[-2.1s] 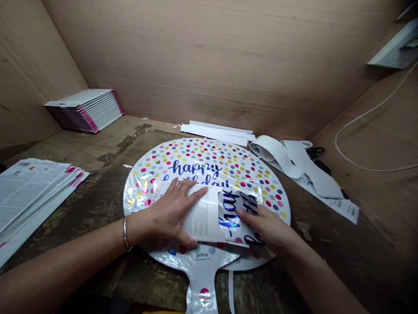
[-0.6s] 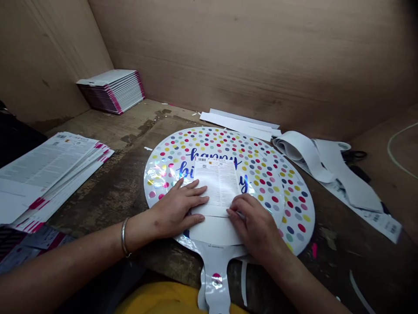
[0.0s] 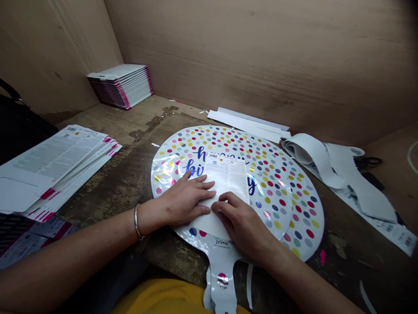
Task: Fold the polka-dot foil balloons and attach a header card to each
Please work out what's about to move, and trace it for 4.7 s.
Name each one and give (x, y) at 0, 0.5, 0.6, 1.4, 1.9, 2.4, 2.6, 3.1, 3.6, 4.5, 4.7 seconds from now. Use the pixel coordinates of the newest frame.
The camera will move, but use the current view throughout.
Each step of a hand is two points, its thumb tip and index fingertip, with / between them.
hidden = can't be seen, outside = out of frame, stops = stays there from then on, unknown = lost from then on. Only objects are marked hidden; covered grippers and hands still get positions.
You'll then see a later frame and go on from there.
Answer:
thin white adhesive backing strip: hidden hidden hidden hidden hidden hidden hidden hidden hidden (307, 296) (298, 313)
right hand: (219, 212)/(213, 215) (221, 212)/(213, 215) (220, 211)/(211, 211) (223, 205)/(217, 208) (213, 205)/(210, 209) (226, 206)/(220, 209) (218, 208)/(213, 209) (235, 208)/(233, 213) (212, 204)/(208, 208) (290, 265)/(288, 265) (252, 236)/(247, 213)

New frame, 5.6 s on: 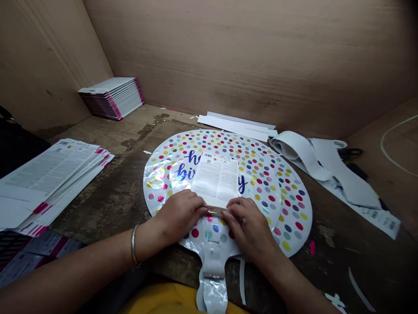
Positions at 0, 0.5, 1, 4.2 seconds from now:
white printed header card sleeve: (216, 182) (215, 182) (226, 176) hidden
left hand: (207, 208)/(204, 212) (203, 203)/(204, 183) (220, 200)/(217, 196) (181, 216)/(193, 205)
right hand: (227, 212)/(225, 219) (224, 200)/(233, 193) (251, 203)/(244, 196) (222, 198)/(214, 197)

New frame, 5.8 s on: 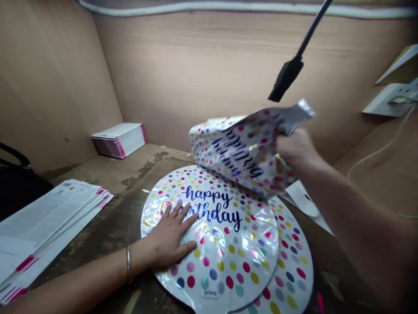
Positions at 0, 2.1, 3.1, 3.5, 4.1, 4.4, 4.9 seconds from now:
polka-dot happy birthday foil balloon: (240, 155) (227, 220) (206, 231) (207, 224) (208, 201) stops
left hand: (195, 244)/(199, 214) (168, 228)/(166, 203) (151, 235)/(165, 229) (156, 220)/(165, 220) (159, 194)/(154, 197) stops
right hand: (282, 122)/(279, 126) (239, 272)/(223, 237) (266, 253)/(245, 235) (256, 235)/(244, 227) (259, 204)/(258, 215) (254, 216)/(262, 227) (260, 211)/(263, 221)

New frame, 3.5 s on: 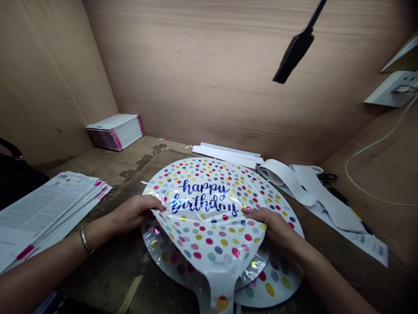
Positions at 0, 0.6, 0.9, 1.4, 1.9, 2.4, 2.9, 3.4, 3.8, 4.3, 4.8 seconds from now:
polka-dot happy birthday foil balloon: (206, 214) (207, 192) (207, 194) (207, 192) (208, 194) (207, 194) (207, 197) (209, 198) (213, 197) (206, 240) (203, 253)
left hand: (155, 211)/(165, 210) (158, 185)/(153, 188) (157, 184)/(153, 187) (155, 186)/(153, 190) (165, 191)/(166, 184) (214, 233)/(218, 211) (203, 234)/(207, 211) (191, 216)/(195, 204) (204, 217)/(207, 209) (180, 235)/(191, 225) (172, 239)/(184, 231)
right hand: (254, 223)/(242, 216) (257, 194)/(255, 204) (252, 205)/(259, 216) (258, 200)/(261, 210) (254, 200)/(258, 209) (225, 233)/(223, 209) (235, 224)/(227, 208) (235, 226)/(227, 209) (247, 238)/(234, 231) (259, 279)/(236, 240) (245, 253)/(230, 235)

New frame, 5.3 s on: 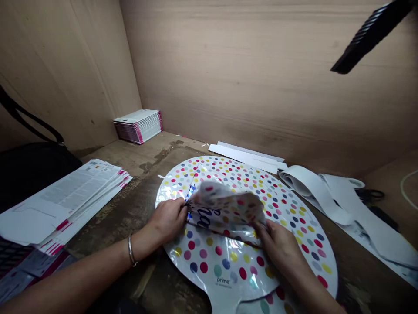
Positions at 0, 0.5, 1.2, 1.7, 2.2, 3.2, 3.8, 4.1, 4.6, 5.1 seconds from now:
polka-dot happy birthday foil balloon: (223, 209) (220, 209) (219, 209) (219, 207) (218, 205) (248, 177) (225, 233) (230, 218) (227, 229) (229, 214)
left hand: (186, 208)/(185, 213) (184, 206)/(187, 204) (185, 206)/(189, 206) (215, 216)/(219, 200) (209, 214)/(208, 194) (228, 165)/(230, 162) (190, 225)/(199, 226) (196, 210)/(195, 214) (196, 228)/(201, 224) (197, 209)/(196, 209)
right hand: (255, 222)/(257, 235) (254, 215)/(256, 227) (254, 216)/(254, 225) (252, 216)/(253, 223) (221, 235)/(221, 213) (268, 178)/(263, 167) (260, 262)/(243, 245) (260, 247)/(253, 248) (268, 278)/(254, 237) (255, 228)/(253, 239)

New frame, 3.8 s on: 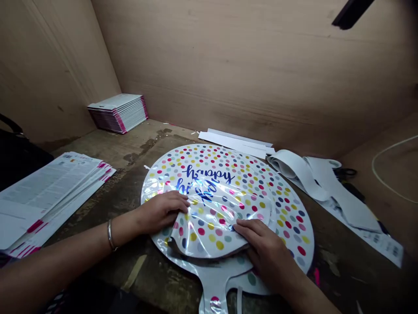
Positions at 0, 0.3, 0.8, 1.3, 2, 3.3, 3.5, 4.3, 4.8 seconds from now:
polka-dot happy birthday foil balloon: (216, 218) (220, 204) (217, 214) (219, 200) (219, 202) (230, 206) (229, 208) (215, 228) (215, 209)
left hand: (180, 213)/(189, 214) (185, 199)/(185, 203) (187, 216)/(191, 212) (186, 197)/(186, 198) (190, 200)/(198, 197) (215, 206)/(217, 186) (215, 206)/(218, 187) (196, 223)/(210, 223) (198, 219)/(196, 225)
right hand: (248, 241)/(232, 227) (248, 228)/(241, 229) (255, 254)/(243, 219) (244, 211)/(242, 221) (236, 210)/(241, 212) (254, 200)/(251, 191) (228, 195)/(230, 185) (242, 246)/(219, 221) (231, 219)/(225, 228)

